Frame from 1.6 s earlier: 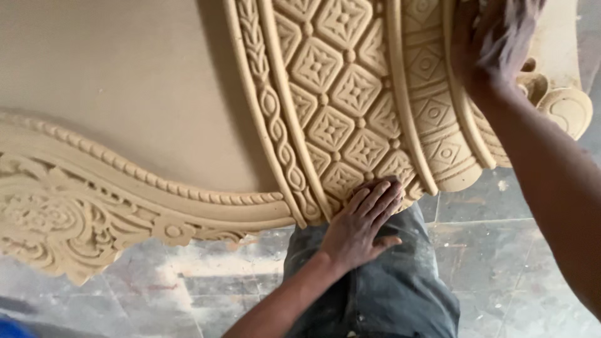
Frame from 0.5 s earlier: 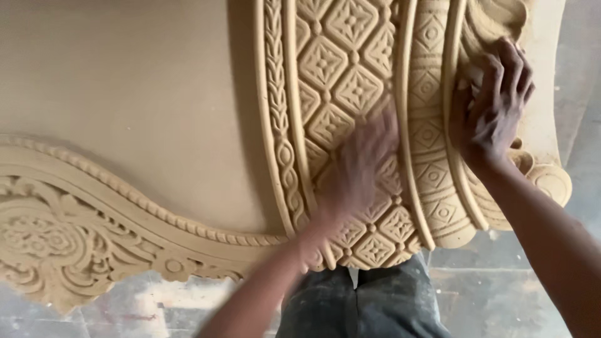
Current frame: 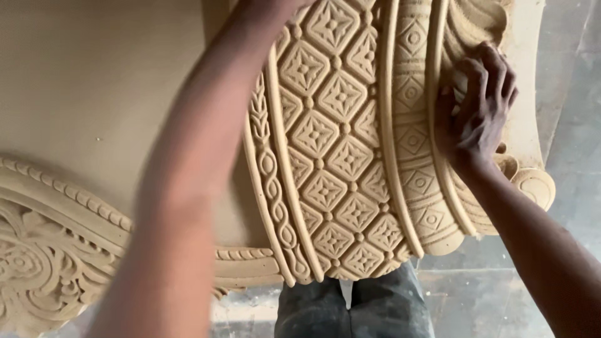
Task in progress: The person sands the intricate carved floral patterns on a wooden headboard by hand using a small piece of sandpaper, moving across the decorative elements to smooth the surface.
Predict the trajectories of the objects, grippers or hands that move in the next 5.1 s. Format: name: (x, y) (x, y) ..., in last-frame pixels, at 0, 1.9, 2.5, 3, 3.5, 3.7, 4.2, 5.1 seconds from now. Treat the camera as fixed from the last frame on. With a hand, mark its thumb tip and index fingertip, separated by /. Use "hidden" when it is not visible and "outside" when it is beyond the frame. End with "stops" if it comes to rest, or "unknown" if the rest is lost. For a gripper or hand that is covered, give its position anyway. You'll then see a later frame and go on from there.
left hand: (353, 56)/outside (366, 112)/(353, 56) (373, 223)/(384, 185) (382, 164)/(353, 109) unknown
right hand: (451, 84)/(462, 64) (447, 89)/(458, 70) (448, 88)/(459, 63) (448, 93)/(460, 70) (444, 88)/(455, 74) (446, 96)/(453, 74) (453, 91)/(461, 72) (346, 185)/(335, 158)

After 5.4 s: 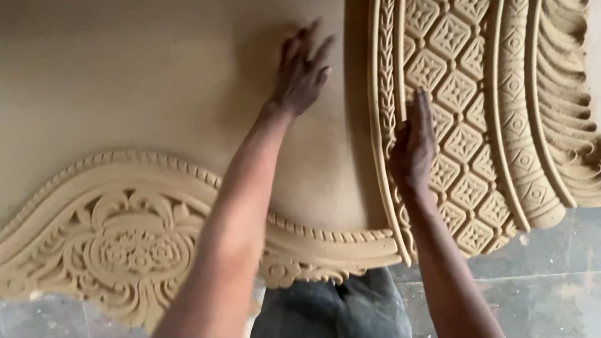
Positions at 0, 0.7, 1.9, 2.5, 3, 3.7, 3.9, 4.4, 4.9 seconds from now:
left hand: (335, 70)/(339, 37) (313, 51)/(305, 25) (319, 43)/(311, 19) (318, 45)/(311, 16) (315, 45)/(307, 18) (313, 47)/(305, 20) (313, 48)/(306, 23) (314, 50)/(308, 26) (326, 60)/(332, 19)
right hand: (411, 123)/(421, 87) (366, 59)/(377, 41) (362, 18)/outside (371, 22)/outside (381, 117)/(386, 105) (387, 41)/(380, 41) (385, 16)/(385, 22) outside outside

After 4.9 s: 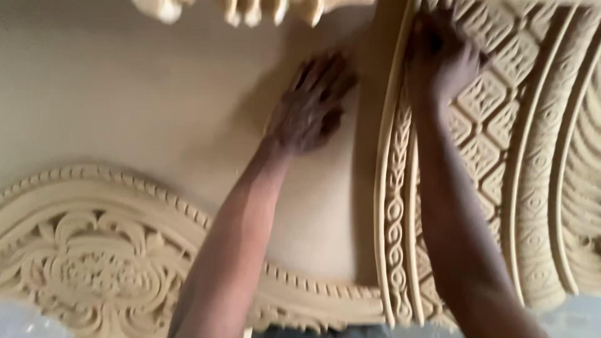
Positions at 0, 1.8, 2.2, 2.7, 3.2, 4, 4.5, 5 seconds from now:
small piece of sandpaper: hidden hidden hidden hidden (424, 304) (391, 240) (388, 237) (392, 275)
left hand: (340, 114)/(355, 74) (330, 134)/(331, 116) (348, 175)/(354, 143) (346, 170)/(352, 140) stops
right hand: (425, 22)/(428, 19) (385, 210)/(386, 201) (382, 183)/(383, 171) (379, 211)/(382, 200) (405, 310)/(406, 296) (390, 259)/(393, 236) (385, 265)/(384, 231) (390, 300)/(391, 269)

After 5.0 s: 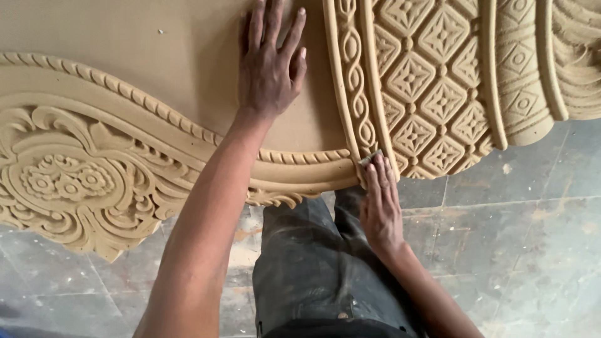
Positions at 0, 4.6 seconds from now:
small piece of sandpaper: (370, 161) (360, 190)
left hand: (303, 50)/(302, 8) (318, 86)/(315, 58)
right hand: (371, 185)/(367, 154) (372, 199)/(360, 190)

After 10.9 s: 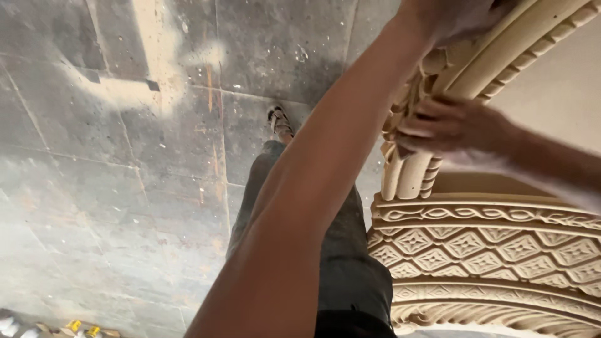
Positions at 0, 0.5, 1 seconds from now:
small piece of sandpaper: (405, 148) (414, 154) (424, 159)
right hand: (427, 137)/(392, 132) (446, 118)/(408, 121) (416, 164)/(419, 159)

